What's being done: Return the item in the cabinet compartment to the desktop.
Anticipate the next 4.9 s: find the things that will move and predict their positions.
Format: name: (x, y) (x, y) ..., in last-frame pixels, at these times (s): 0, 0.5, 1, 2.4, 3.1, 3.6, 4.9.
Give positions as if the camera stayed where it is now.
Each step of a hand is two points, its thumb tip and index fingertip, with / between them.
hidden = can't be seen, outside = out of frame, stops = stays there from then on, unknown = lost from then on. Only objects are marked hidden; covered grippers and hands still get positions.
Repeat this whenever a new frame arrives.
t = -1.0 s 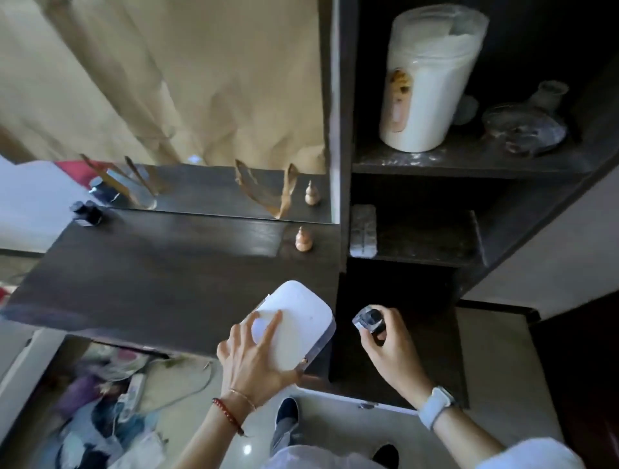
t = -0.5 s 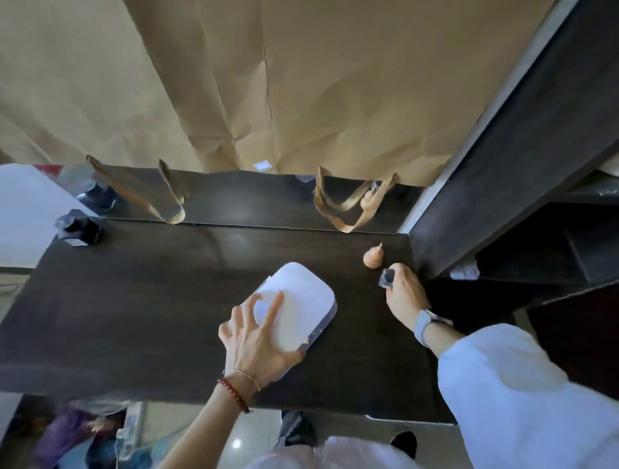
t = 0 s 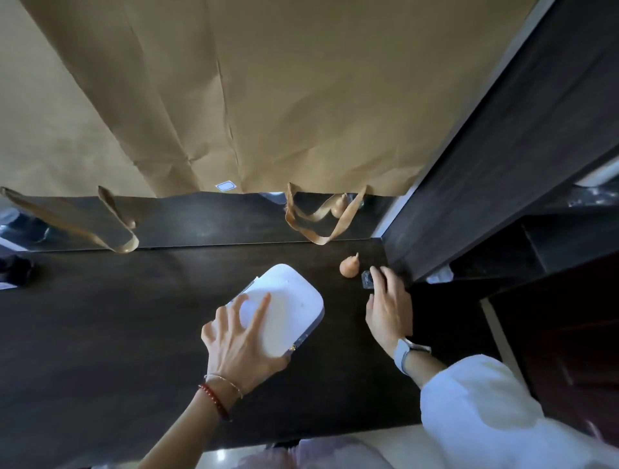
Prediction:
white-lidded plastic box: (280, 309) (275, 316) (213, 338) (179, 338) stops
long translucent plastic case: (440, 276) (440, 276) (440, 276) (440, 276) (440, 263) (447, 277) (438, 344)
left hand: (287, 353)/(266, 297) (281, 367)/(263, 307) (196, 395)/(208, 326) (262, 309)/(259, 271) (449, 255)/(447, 215) (444, 269)/(439, 238) (416, 370)/(392, 339)
right hand: (374, 308)/(374, 275) (360, 307)/(360, 285) (241, 352)/(248, 328) (332, 349)/(334, 328) (437, 275)/(448, 278) (453, 300)/(449, 295) (468, 352)/(461, 338)

